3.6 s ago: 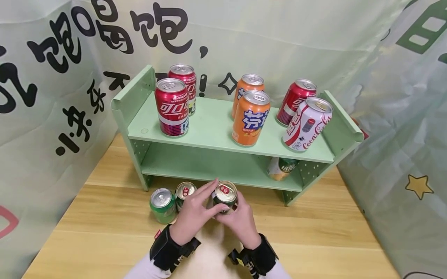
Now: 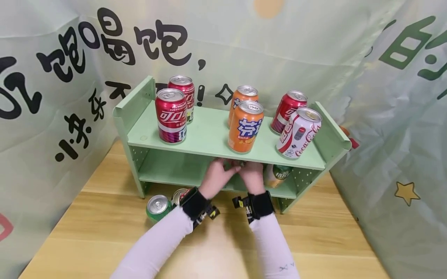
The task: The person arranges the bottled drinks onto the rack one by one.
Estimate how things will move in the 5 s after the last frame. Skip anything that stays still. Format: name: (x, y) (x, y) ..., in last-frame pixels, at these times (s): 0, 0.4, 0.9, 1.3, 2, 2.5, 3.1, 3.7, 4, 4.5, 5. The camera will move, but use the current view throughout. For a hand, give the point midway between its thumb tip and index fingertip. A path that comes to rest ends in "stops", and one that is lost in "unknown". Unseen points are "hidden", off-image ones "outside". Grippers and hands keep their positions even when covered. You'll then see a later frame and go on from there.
dark green and white can with red tab: (180, 198) (180, 198) (180, 198) (180, 198) (184, 203) (188, 204) (194, 206) (202, 192) (213, 185) (242, 177) (242, 173)
left hand: (242, 161) (235, 181) (216, 189) (195, 192) (189, 199) (193, 200) (202, 200) (206, 185) (217, 178) (250, 171) (250, 166)
right hand: (243, 160) (235, 175) (217, 184) (197, 200) (185, 208) (187, 209) (195, 209) (202, 196) (214, 190) (241, 183) (241, 179)

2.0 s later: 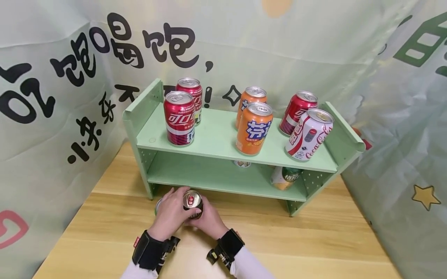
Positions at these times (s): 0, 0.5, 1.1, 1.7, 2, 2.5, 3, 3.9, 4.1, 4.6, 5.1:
dark green and white can with red tab: (193, 205) (197, 207) (202, 208) (210, 195) (221, 188) (251, 180) (251, 175) (248, 173) stops
left hand: (197, 200) (201, 202) (210, 202) (214, 187) (225, 180) (258, 173) (258, 168) (254, 154) (253, 156) (232, 178) (206, 188)
right hand: (193, 209) (195, 211) (203, 211) (210, 198) (222, 192) (249, 185) (250, 181) (251, 170) (251, 169) (252, 188) (219, 196)

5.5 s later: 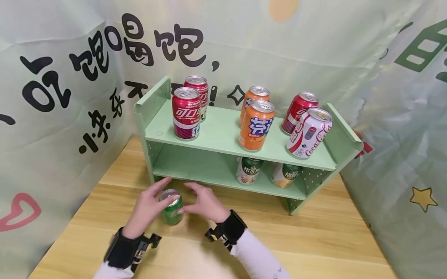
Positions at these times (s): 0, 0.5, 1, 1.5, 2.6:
green soda can with silver top: (171, 207) (173, 206) (172, 205) (179, 200) (199, 171)
left hand: (177, 188) (171, 201) (173, 199) (178, 196) (196, 165)
right hand: (185, 199) (175, 205) (175, 207) (182, 204) (197, 177)

